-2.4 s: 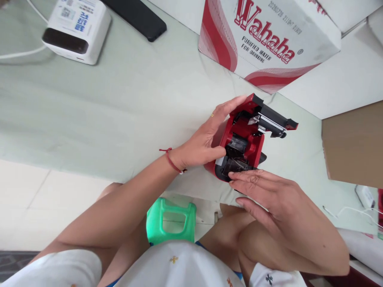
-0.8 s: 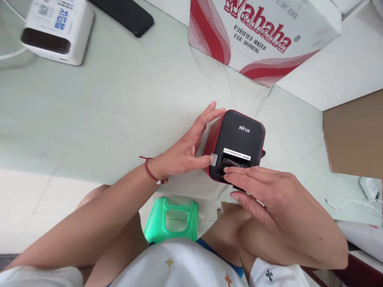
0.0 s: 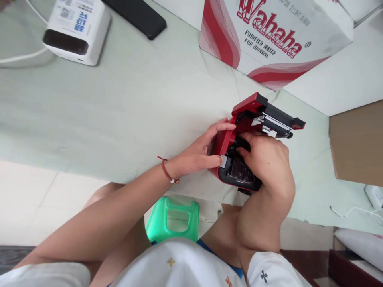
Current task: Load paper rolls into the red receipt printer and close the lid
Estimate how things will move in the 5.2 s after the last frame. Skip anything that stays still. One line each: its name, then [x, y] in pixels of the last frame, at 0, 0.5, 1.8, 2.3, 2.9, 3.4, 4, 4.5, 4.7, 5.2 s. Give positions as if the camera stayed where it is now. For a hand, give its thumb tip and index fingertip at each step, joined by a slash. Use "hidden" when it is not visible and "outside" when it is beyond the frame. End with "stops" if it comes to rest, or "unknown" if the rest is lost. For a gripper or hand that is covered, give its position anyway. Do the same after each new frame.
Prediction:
black paper roll with white core: [242, 147] [291, 157] [279, 152] stops
black paper roll with white core: hidden hidden hidden [248, 162] [246, 144] [241, 145] [244, 139] [245, 137] [246, 135] [243, 142]
left hand: [228, 165]/[236, 128] [227, 165]/[236, 130] [227, 165]/[238, 131] [227, 164]/[238, 132] [228, 163]/[238, 135] [227, 163]/[238, 134] [226, 164]/[239, 135] [225, 164]/[239, 135] [224, 163]/[238, 134] [225, 163]/[242, 137]
right hand: [244, 147]/[239, 141] [287, 163]/[286, 154] unknown

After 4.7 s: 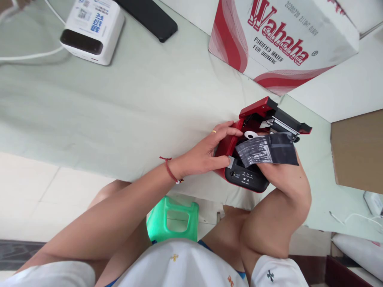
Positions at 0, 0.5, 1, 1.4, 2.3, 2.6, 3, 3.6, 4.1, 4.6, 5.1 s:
red and black receipt printer: [248, 153] [248, 153] [247, 148] [247, 149] [252, 150] [253, 152] [253, 153] [246, 153] [250, 152] [243, 152] [236, 156]
black paper roll with white core: [281, 156] [281, 156] [281, 156] [281, 156] [281, 156] [281, 156] [281, 156] [281, 156] [277, 157] [291, 162] [292, 158]
black paper roll with white core: [252, 139] [249, 145] [250, 149] [254, 176] [254, 176] [254, 176] [254, 176] [254, 176] [254, 176] [254, 176] [245, 147]
left hand: [230, 165]/[245, 137] [231, 165]/[248, 140] [237, 180]/[247, 176] [249, 187]/[253, 187] [231, 162]/[251, 144] [240, 163]/[252, 131] [233, 165]/[251, 118] [225, 161]/[235, 111] [231, 156]/[240, 118] [233, 138]/[235, 120] [227, 139]/[229, 123]
right hand: [251, 149]/[247, 146] [251, 150]/[246, 143] [250, 146]/[242, 138] [301, 137]/[299, 121] [272, 164]/[262, 165] [272, 162]/[259, 169] [261, 193]/[242, 182] [254, 192]/[239, 189] [276, 157]/[273, 150] [291, 155]/[279, 151] [257, 151]/[244, 145]

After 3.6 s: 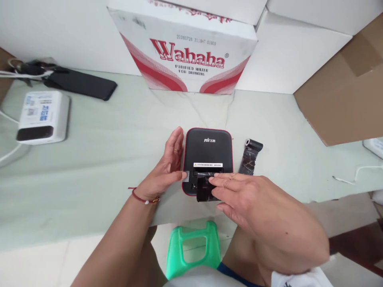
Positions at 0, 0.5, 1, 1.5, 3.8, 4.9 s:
black paper roll with white core: [253, 146] [251, 147] [256, 150] [255, 146] [276, 229] hidden
black paper roll with white core: [207, 184] [207, 184] [207, 184] [207, 155] [236, 152] [236, 152]
left hand: [190, 176]/[180, 129] [190, 171]/[188, 133] [191, 152]/[188, 135] [189, 154]/[185, 140] [185, 152]/[179, 142] [191, 153]/[184, 143]
right hand: [216, 198]/[205, 200] [250, 148]/[246, 142] [253, 144]/[242, 144] [221, 153]/[209, 152] [258, 200]/[251, 205] unknown

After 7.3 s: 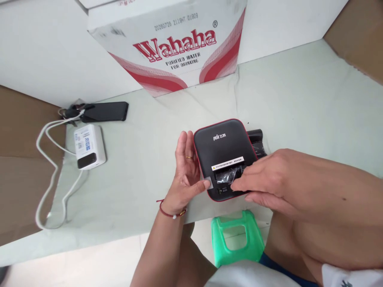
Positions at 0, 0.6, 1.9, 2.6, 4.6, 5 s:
black paper roll with white core: [229, 175] [229, 175] [222, 151] [253, 138] hidden hidden
left hand: [214, 187]/[185, 133] [213, 184]/[185, 134] [230, 194]/[231, 173] [196, 159]/[189, 158] [199, 162]/[194, 161] [164, 158]/[165, 139]
right hand: [246, 192]/[240, 198] [235, 149]/[233, 161] [235, 143]/[229, 149] [259, 143]/[248, 136] [230, 138]/[219, 147] [243, 124]/[223, 133]

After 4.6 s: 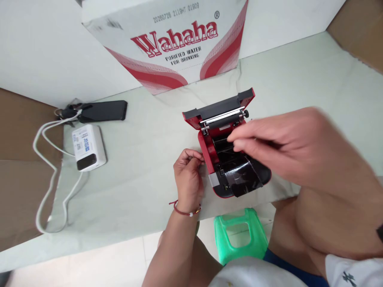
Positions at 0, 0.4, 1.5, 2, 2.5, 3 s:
left hand: [202, 161]/[198, 159] [168, 157]/[168, 137] [218, 181]/[197, 132] [216, 178]/[182, 131] [217, 178]/[188, 131] [217, 176]/[196, 132]
right hand: [237, 134]/[225, 144] [252, 119]/[229, 129] unknown

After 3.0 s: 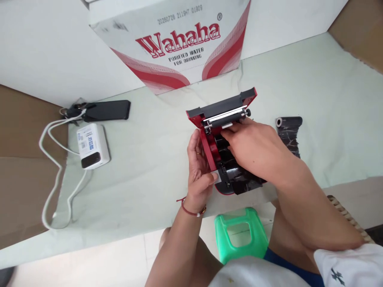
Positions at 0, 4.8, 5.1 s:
black paper roll with white core: [227, 143] [267, 142] [267, 142]
left hand: [219, 175]/[198, 131] [218, 166]/[225, 164] [217, 172]/[201, 130]

